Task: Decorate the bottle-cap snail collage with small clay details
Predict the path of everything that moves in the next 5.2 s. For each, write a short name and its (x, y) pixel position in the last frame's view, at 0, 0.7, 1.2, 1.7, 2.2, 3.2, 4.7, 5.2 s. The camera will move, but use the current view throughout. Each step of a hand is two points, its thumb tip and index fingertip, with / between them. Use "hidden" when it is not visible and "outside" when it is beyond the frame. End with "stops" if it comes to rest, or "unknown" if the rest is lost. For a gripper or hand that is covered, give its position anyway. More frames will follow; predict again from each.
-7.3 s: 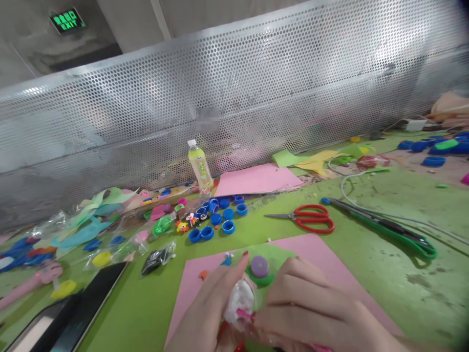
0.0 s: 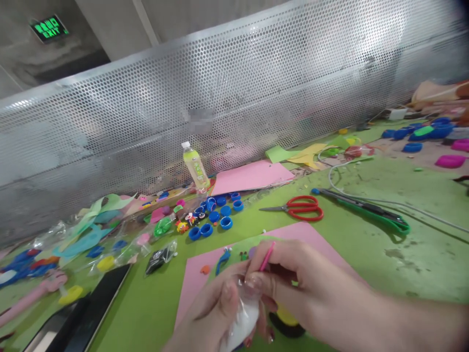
plastic bag of white clay: (243, 318) (233, 330) (240, 340) (246, 344) (247, 349) (250, 342) (254, 349) (253, 348)
pink plastic sculpting tool: (264, 266) (268, 256) (261, 285) (265, 291) (264, 285) (264, 295) (261, 306) (264, 305)
left hand: (237, 274)/(268, 312) (231, 266)/(271, 335) (243, 280)/(278, 312) (247, 287)/(277, 321) (245, 282)/(286, 339) (248, 286)/(276, 321) (251, 301)/(275, 340) (251, 296)/(280, 324)
right hand: (248, 279)/(260, 306) (261, 234)/(280, 264) (244, 266)/(274, 305) (246, 275)/(278, 315) (247, 269)/(282, 311) (247, 280)/(276, 314) (245, 293)/(270, 314) (250, 285)/(273, 309)

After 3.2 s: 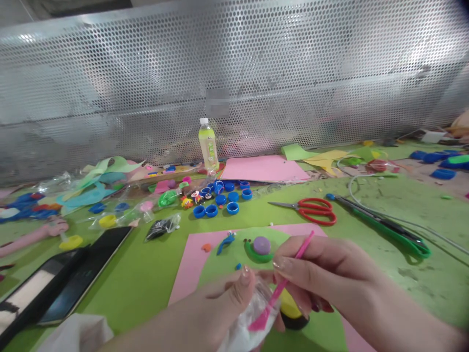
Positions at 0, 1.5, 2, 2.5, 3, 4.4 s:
plastic bag of white clay: (251, 321) (254, 328) (254, 328) (254, 329) (254, 329) (256, 317)
pink plastic sculpting tool: (284, 282) (274, 291) (275, 290) (275, 290) (276, 284) (279, 287)
left hand: (258, 269)/(276, 307) (259, 284)/(273, 324) (261, 280)/(280, 311) (262, 280)/(276, 310) (261, 280)/(276, 322) (256, 272)/(268, 303)
right hand: (267, 263)/(294, 302) (259, 275)/(281, 301) (261, 269)/(284, 296) (262, 263)/(282, 290) (263, 260)/(286, 287) (259, 264)/(289, 291)

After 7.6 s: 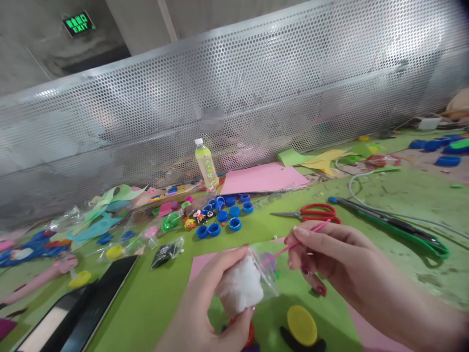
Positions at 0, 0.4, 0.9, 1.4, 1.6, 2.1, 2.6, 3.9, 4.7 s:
plastic bag of white clay: (244, 284) (241, 298) (248, 312) (242, 295) (244, 299) (244, 302) (246, 304) (252, 329) (248, 319)
pink plastic sculpting tool: (295, 244) (287, 259) (283, 281) (309, 261) (309, 272) (286, 284) (308, 291) (329, 313) (294, 302)
left hand: (246, 303)/(245, 254) (260, 319)/(249, 259) (266, 327)/(268, 275) (265, 318)/(257, 274) (271, 326)/(258, 276) (274, 331)/(269, 286) (269, 321)/(264, 288) outside/(276, 310) (267, 333)/(269, 301)
right hand: (290, 229)/(295, 254) (283, 252)/(280, 278) (267, 281)/(263, 298) (303, 259)/(307, 290) (301, 262)/(301, 290) (275, 281)/(273, 319) (301, 286)/(306, 326) (305, 321)/(291, 333) (300, 299)/(302, 338)

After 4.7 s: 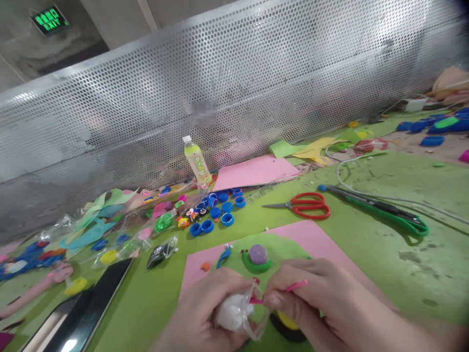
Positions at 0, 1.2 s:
right hand: (282, 290)/(284, 326) (272, 299)/(290, 346)

